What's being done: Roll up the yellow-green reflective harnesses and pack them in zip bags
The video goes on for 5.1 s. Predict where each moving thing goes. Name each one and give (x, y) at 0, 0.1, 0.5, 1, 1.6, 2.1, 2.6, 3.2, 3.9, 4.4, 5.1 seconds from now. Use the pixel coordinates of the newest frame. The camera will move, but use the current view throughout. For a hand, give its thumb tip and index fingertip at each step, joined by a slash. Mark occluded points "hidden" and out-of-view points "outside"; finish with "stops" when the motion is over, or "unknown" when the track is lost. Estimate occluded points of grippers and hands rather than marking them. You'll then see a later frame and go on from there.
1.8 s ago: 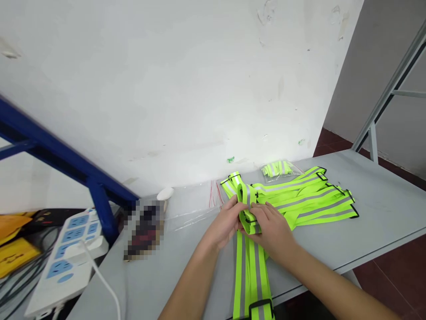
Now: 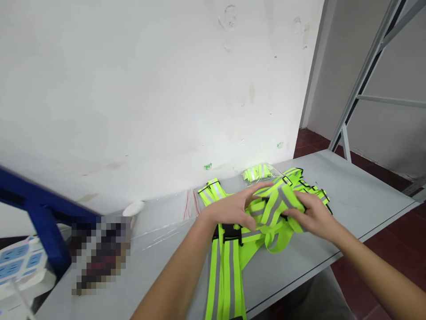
yellow-green reflective harness: (275, 213) (282, 206) (304, 189) (256, 211) (247, 234) (245, 230) (259, 223) (266, 224) (260, 228) stops
left hand: (265, 234)/(275, 189) (264, 221)/(278, 192) (305, 205)/(305, 221) (254, 227)/(260, 221) (232, 231)/(233, 225) (264, 197)/(259, 175) unknown
right hand: (283, 209)/(282, 208) (288, 194)/(285, 193) (305, 148)/(301, 153) (293, 176)/(297, 181) (277, 189)/(261, 184) (274, 186)/(259, 181) (276, 186)/(270, 183) (265, 180)/(260, 176) (268, 183)/(267, 187) (271, 179)/(275, 187) (274, 192)/(276, 185)

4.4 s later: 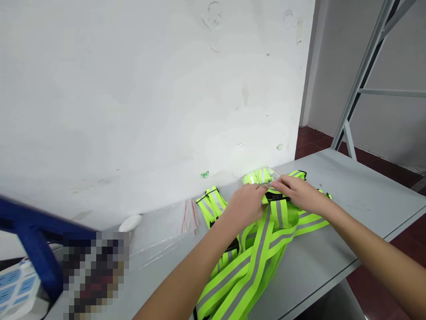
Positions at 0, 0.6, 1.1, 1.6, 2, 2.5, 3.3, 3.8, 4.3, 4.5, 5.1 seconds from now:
yellow-green reflective harness: (260, 244) (259, 244) (259, 244) (263, 236) (268, 231) (257, 230) (253, 226) (252, 241) (251, 241) (246, 238) (238, 245)
left hand: (261, 203)/(267, 189) (254, 199)/(274, 180) (255, 197)/(275, 178) (270, 198)/(267, 184) (268, 206)/(282, 207) (268, 245)/(274, 236) (255, 191)/(264, 192) (221, 219)/(246, 200) (247, 263)/(259, 240) (238, 257)/(252, 239) (239, 255)/(242, 229)
right hand: (270, 186)/(276, 194) (275, 201)/(277, 191) (276, 202)/(278, 200) (275, 192)/(276, 189) (275, 180)/(275, 178) (275, 179)/(274, 177) (261, 250)/(277, 242) (265, 278)/(280, 271) (255, 258)/(255, 254) (246, 236)/(253, 243) (232, 235)/(242, 222)

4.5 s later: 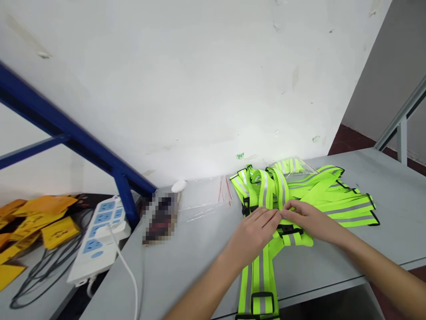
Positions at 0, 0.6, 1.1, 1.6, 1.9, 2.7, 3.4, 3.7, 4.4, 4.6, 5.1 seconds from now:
yellow-green reflective harness: (280, 213) (276, 216) (270, 211) (281, 209) (279, 202) (284, 219) (287, 216) (273, 215) (277, 205) (274, 200) (283, 186)
left hand: (272, 228)/(286, 215) (280, 223)/(278, 205) (268, 201)/(261, 186) (281, 202)/(276, 193) (275, 190)/(270, 186) (275, 206)/(282, 212) (292, 221)/(295, 210) (274, 200)/(275, 190) (275, 207)/(267, 184) (273, 208)/(269, 188) (230, 195)/(249, 207)
right hand: (282, 212)/(285, 220) (272, 206)/(279, 199) (271, 197)/(271, 182) (278, 185)/(275, 190) (293, 171)/(277, 175) (279, 203)/(279, 208) (281, 193)/(285, 165) (275, 208)/(270, 209) (279, 215)/(273, 185) (277, 206)/(277, 193) (310, 190)/(293, 171)

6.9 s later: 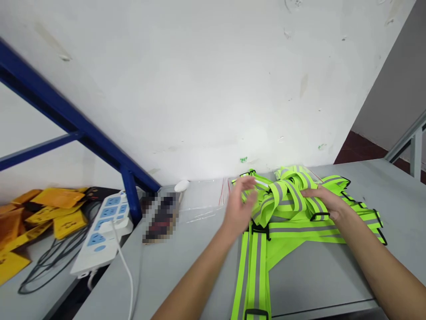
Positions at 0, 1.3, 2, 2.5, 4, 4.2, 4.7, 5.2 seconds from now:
yellow-green reflective harness: (286, 201) (290, 198) (282, 199) (289, 201) (277, 183) (278, 180) (281, 181) (279, 188)
left hand: (258, 186)/(256, 180) (261, 181)/(274, 184) (254, 183)/(253, 183) (269, 186)/(265, 188) (221, 154)/(227, 165) (240, 164)/(243, 162) (228, 182)/(236, 165) (243, 185)/(239, 183)
right hand: (298, 195)/(296, 190) (297, 194)/(294, 192) (298, 202)/(292, 186) (314, 200)/(298, 187) (303, 189)/(297, 179) (302, 185)/(301, 174) (307, 183)/(308, 174) (303, 188)/(304, 178)

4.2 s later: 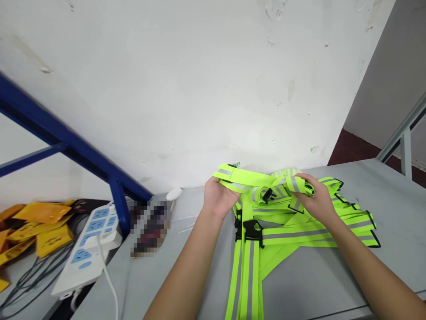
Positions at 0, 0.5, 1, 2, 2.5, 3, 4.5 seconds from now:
yellow-green reflective harness: (270, 187) (272, 187) (271, 195) (278, 211) (273, 207) (270, 202) (266, 192)
left hand: (229, 171)/(233, 169) (215, 193)/(224, 173) (232, 193)/(228, 191) (260, 211)/(266, 195) (240, 165)/(239, 166) (249, 192)/(246, 198) (219, 166)/(222, 139)
right hand: (294, 190)/(293, 179) (298, 188)/(300, 178) (294, 193)/(297, 182) (290, 210)/(286, 195) (290, 211)/(287, 192) (290, 199)/(291, 186) (291, 199)/(294, 181)

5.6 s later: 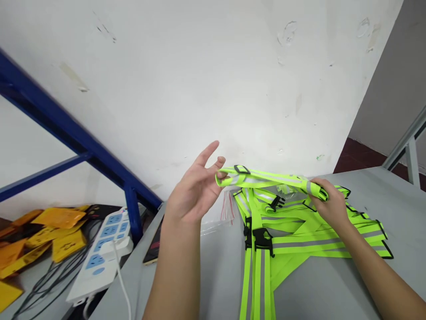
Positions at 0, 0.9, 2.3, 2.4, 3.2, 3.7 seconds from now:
yellow-green reflective harness: (276, 185) (289, 195) (277, 194) (275, 194) (271, 193) (275, 194)
left hand: (219, 169)/(218, 144) (257, 193)/(247, 150) (240, 177)/(237, 171) (238, 179)/(235, 171) (219, 168)/(217, 162) (239, 175)/(232, 168)
right hand: (311, 192)/(309, 183) (303, 193)/(306, 186) (298, 197)/(301, 188) (298, 196)/(301, 188) (295, 203)/(295, 194) (307, 204)/(299, 191)

